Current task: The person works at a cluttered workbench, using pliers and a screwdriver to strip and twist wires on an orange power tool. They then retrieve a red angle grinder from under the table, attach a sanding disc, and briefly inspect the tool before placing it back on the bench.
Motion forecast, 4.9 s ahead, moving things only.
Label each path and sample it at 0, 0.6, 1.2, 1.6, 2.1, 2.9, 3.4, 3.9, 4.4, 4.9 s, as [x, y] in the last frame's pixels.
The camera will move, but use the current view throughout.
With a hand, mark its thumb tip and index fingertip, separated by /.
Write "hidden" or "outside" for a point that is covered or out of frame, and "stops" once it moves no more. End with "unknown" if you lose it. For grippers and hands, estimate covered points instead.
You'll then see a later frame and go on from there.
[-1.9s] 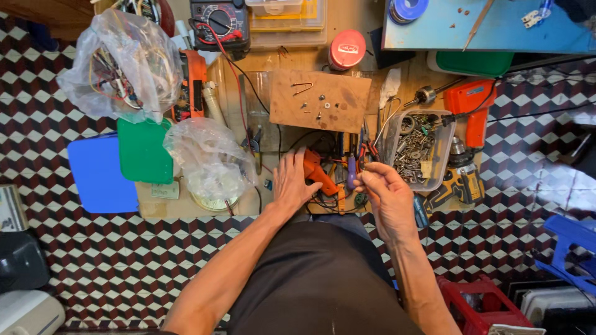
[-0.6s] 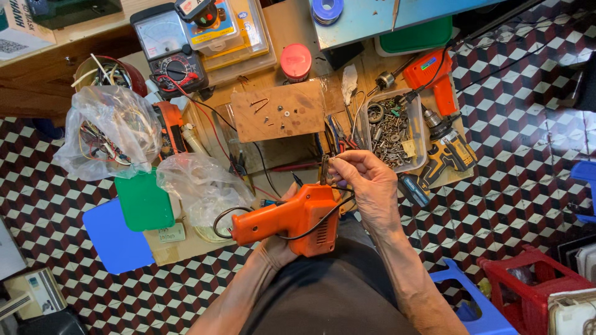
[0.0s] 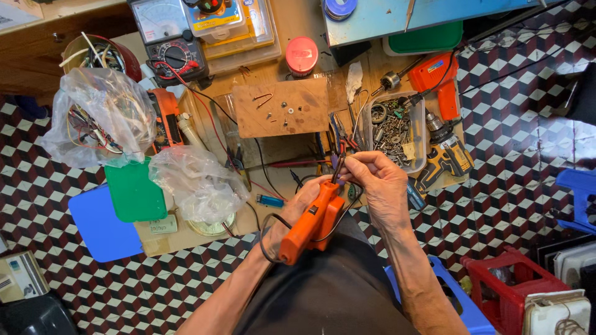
orange soldering gun: [315, 218] [337, 220] [341, 225] [340, 225] [341, 225] [338, 226] [335, 227] [330, 223] [318, 228] [334, 221]
small metal screw: [345, 156] [358, 156] [359, 162] [360, 166] [359, 167] [359, 170] [354, 170] [349, 170] [342, 175] [352, 171]
left hand: [313, 186]/[333, 180] [334, 188]/[339, 178] [341, 194]/[346, 184] [335, 194]/[345, 186] [337, 192]/[347, 186] [335, 193]/[348, 188] [332, 193]/[345, 189] [324, 193]/[340, 188] [316, 197]/[328, 191] [334, 190]/[341, 187]
right hand: [352, 162]/[350, 158] [364, 155]/[354, 167] [374, 151]/[366, 184] [383, 153]/[360, 166] [367, 160]/[362, 176] [373, 164]/[360, 178] [362, 169]/[357, 177] [354, 173]/[353, 173] [344, 179]/[346, 172] [361, 175]/[352, 176]

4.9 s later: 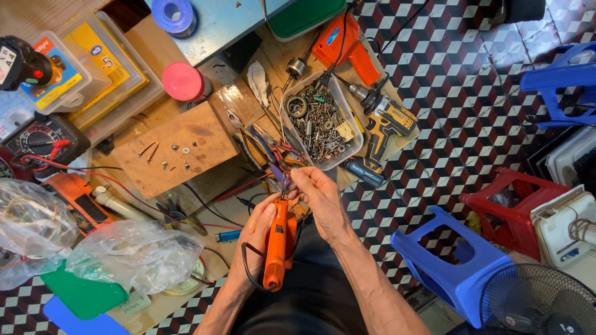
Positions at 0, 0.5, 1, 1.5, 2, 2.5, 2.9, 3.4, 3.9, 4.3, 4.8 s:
orange soldering gun: [280, 240] [285, 223] [289, 216] [292, 218] [288, 213] [268, 224] [272, 221] stops
small metal screw: [289, 174] [292, 161] [293, 157] [295, 164] [301, 159] hidden hidden hidden hidden hidden hidden
small pale yellow plastic piece: [345, 131] [345, 131] [345, 131] [345, 131] [345, 131] [345, 131] [345, 131] [345, 131] [309, 103] [310, 108] [306, 112]
left hand: [269, 207]/[283, 195] [272, 192]/[288, 183] [275, 188]/[292, 182] [281, 187]/[291, 181] [275, 187]/[295, 189] [257, 204]/[270, 198] [261, 197]/[282, 203] [259, 203]/[278, 204] [263, 202]/[284, 209] [265, 202]/[285, 210] [265, 204]/[284, 204]
right hand: [298, 176]/[291, 178] [299, 168]/[298, 160] [296, 161]/[296, 155] [300, 168]/[294, 160] [307, 166]/[307, 160] [327, 138]/[330, 123] [313, 157]/[309, 142] [325, 141]/[340, 129] [301, 141]/[306, 121] [315, 144]/[340, 130] [306, 141]/[313, 119]

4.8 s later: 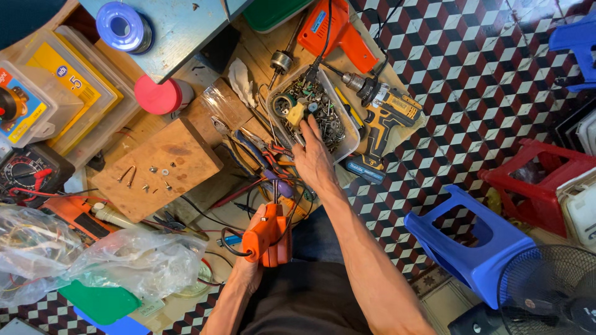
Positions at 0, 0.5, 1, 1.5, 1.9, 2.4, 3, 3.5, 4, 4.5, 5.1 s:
orange soldering gun: [269, 235] [267, 238] [263, 244] [264, 249] [263, 251] [262, 253] [262, 255] [262, 254] [262, 255] [262, 254] [255, 252]
small metal screw: hidden hidden hidden hidden hidden hidden hidden [329, 134] [330, 139] [319, 141] [318, 138]
small pale yellow plastic piece: [295, 114] [285, 121] stops
left hand: [257, 215]/[279, 212] [256, 211]/[279, 223] [251, 217]/[275, 227] [250, 225]/[273, 227] [248, 232]/[268, 225] [247, 230]/[273, 236] [246, 238]/[266, 227] [246, 238]/[264, 228] [246, 235]/[266, 229] [248, 234]/[264, 221] [239, 230]/[258, 225]
right hand: [298, 145]/[304, 120] [360, 151]/[358, 146] [332, 135]/[320, 125] [336, 133]/[326, 123] [334, 131]/[321, 115] [327, 130]/[320, 126] [325, 128]/[325, 127] [332, 139]/[333, 133] [332, 140]/[335, 138] [319, 146]/[317, 137] [321, 138]/[320, 135]

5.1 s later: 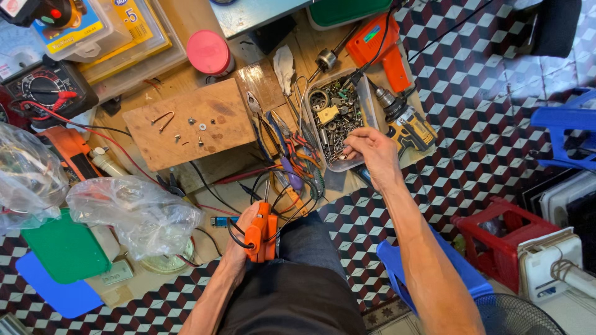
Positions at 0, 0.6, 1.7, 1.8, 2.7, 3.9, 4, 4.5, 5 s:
orange soldering gun: [262, 234] [261, 235] [272, 219] [272, 218] [246, 212] [265, 220] [267, 218] [270, 218] [272, 218]
small metal screw: [346, 138] [338, 98] outside outside [256, 121] [258, 139] [260, 137] hidden hidden
left hand: [252, 208]/[268, 208] [244, 205]/[262, 191] [250, 195]/[267, 178] [249, 193]/[267, 177] [223, 196]/[254, 182] [237, 191]/[257, 166] [238, 191]/[260, 166] [242, 191]/[262, 166] [244, 190]/[264, 166]
right hand: [351, 138]/[348, 136] [354, 107]/[342, 97] [316, 23]/outside [316, 21]/outside [267, 126]/[265, 115] [268, 141]/[264, 136] [269, 139]/[265, 137] [264, 134]/[265, 146] [276, 124]/[271, 147]

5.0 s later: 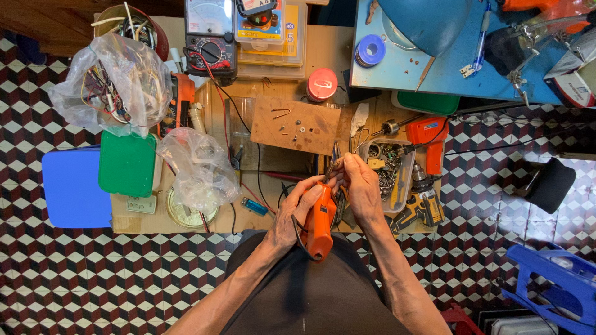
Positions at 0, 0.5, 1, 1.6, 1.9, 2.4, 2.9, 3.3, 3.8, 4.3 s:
orange soldering gun: [319, 219] [318, 219] [320, 221] [304, 226] [303, 223] [294, 216] [283, 197] [275, 196] stops
small metal screw: hidden hidden hidden [331, 177] [326, 175] [334, 175] [339, 174] [316, 183] [338, 198] [314, 180]
left hand: [315, 189]/[323, 180] [314, 189]/[323, 180] [316, 192]/[323, 182] [307, 196]/[314, 187] [300, 196]/[309, 189] [293, 192]/[296, 182] [287, 190]/[272, 168] [307, 201]/[308, 183] [334, 207]/[337, 196] [309, 183]/[310, 177]
right hand: [351, 156]/[336, 170] [342, 168]/[340, 165] [344, 165]/[338, 172] [337, 181]/[337, 189] [327, 180]/[332, 176] [337, 179]/[334, 177] [357, 187]/[341, 173] [335, 190]/[319, 187] [343, 199]/[329, 202] [348, 217]/[349, 210]

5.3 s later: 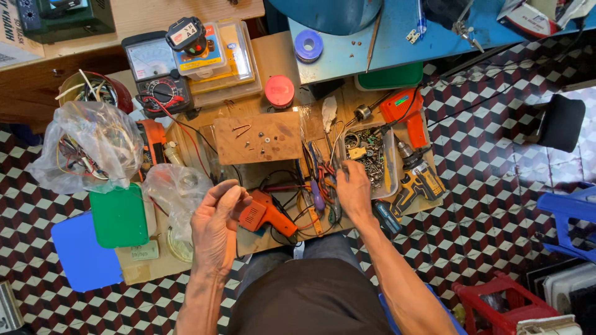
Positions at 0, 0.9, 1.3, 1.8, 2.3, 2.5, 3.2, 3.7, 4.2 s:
orange soldering gun: [262, 212] [262, 212] [262, 212] [262, 212] [254, 219] [249, 219] [231, 227] [231, 227] [233, 232]
small metal screw: [238, 185] [234, 178] [248, 183] [206, 199] [194, 207] [206, 203] [162, 204] [164, 204] [198, 217]
left hand: [231, 191]/[232, 181] [229, 187]/[233, 182] [241, 194]/[244, 184] [202, 210]/[204, 200] [190, 211]/[194, 206] [201, 210]/[205, 203] [158, 212]/[164, 206] [159, 215]/[166, 209] [192, 224]/[198, 217]
right hand: [341, 169]/[344, 161] [332, 212]/[336, 203] [327, 211]/[330, 200] [312, 224]/[312, 216] [278, 239]/[274, 219] [278, 237]/[272, 217] [346, 154]/[339, 148] [309, 155]/[315, 142] [259, 239]/[260, 220]

